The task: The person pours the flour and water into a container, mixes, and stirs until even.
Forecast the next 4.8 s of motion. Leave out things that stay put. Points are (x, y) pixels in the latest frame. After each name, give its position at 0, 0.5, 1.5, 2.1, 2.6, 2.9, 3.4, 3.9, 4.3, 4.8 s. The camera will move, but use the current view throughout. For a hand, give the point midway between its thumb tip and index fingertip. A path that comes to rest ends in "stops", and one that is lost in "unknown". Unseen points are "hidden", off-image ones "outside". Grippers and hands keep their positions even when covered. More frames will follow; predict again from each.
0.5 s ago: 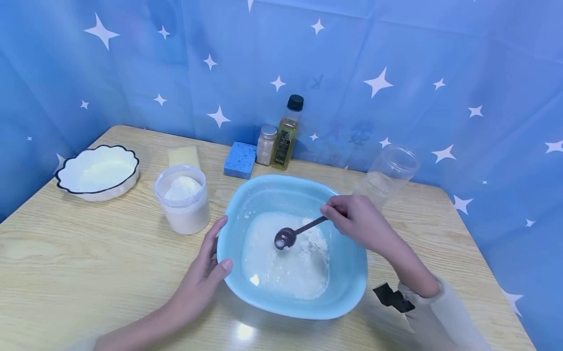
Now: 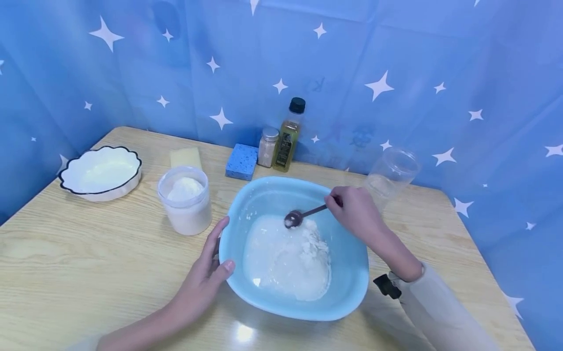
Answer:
dark brown long-handled spoon: (311, 213) (335, 227) (318, 271) (287, 251) (314, 231) (335, 252) (300, 267) (297, 228) (334, 224) (341, 258)
right hand: (337, 203) (362, 219) (344, 260) (315, 238) (340, 223) (355, 239) (328, 250) (327, 220) (356, 218) (360, 250)

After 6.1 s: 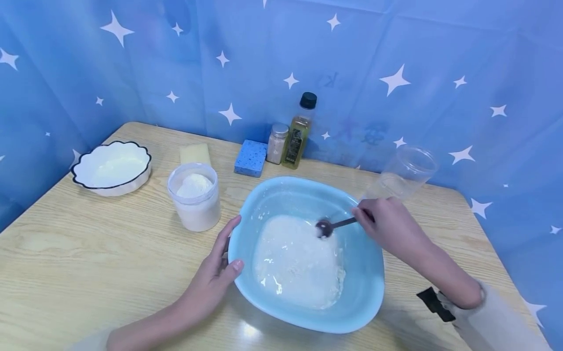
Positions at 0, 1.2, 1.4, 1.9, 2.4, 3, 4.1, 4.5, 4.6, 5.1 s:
dark brown long-handled spoon: (340, 224) (316, 278) (297, 269) (318, 228) (344, 278) (297, 252) (321, 257) (308, 235) (317, 226) (313, 248)
right hand: (363, 220) (344, 268) (327, 258) (341, 234) (363, 268) (324, 250) (344, 260) (334, 237) (341, 230) (344, 240)

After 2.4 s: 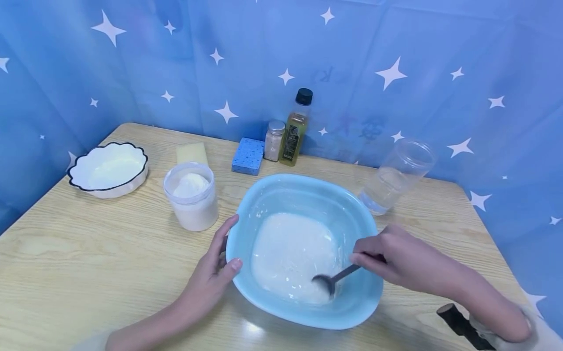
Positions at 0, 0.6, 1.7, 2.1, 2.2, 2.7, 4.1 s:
dark brown long-handled spoon: (341, 275) (295, 250) (318, 255) (306, 233) (315, 223) (311, 246) (312, 242)
right hand: (360, 264) (321, 248) (341, 257) (331, 234) (338, 227) (342, 237) (345, 236)

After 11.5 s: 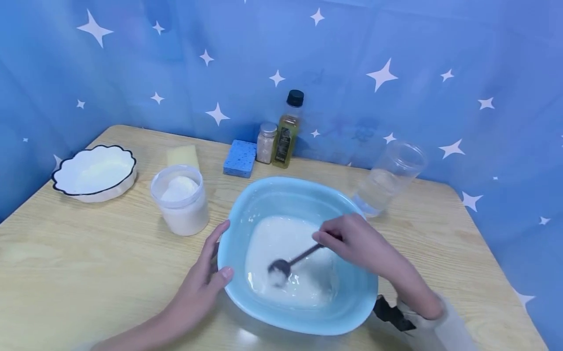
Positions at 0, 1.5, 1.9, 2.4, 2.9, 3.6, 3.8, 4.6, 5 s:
dark brown long-handled spoon: (298, 258) (335, 282) (291, 274) (319, 231) (285, 271) (306, 216) (330, 223) (288, 257) (325, 225)
right hand: (328, 243) (352, 277) (321, 261) (346, 231) (314, 260) (337, 213) (355, 219) (320, 244) (354, 223)

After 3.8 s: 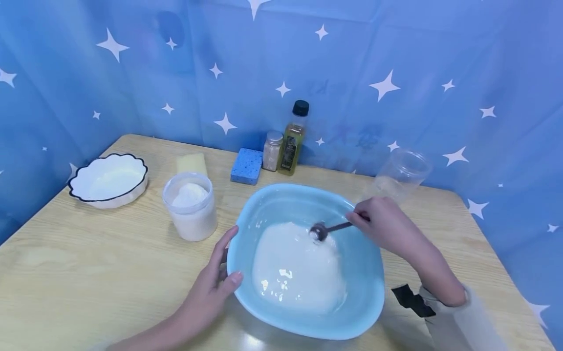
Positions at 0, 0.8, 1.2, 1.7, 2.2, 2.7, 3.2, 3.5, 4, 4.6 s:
dark brown long-handled spoon: (335, 228) (295, 261) (330, 230) (324, 280) (284, 253) (329, 226) (341, 279) (302, 273) (331, 241) (323, 281)
right hand: (360, 224) (326, 248) (359, 228) (347, 262) (314, 241) (354, 223) (360, 260) (325, 255) (360, 236) (347, 263)

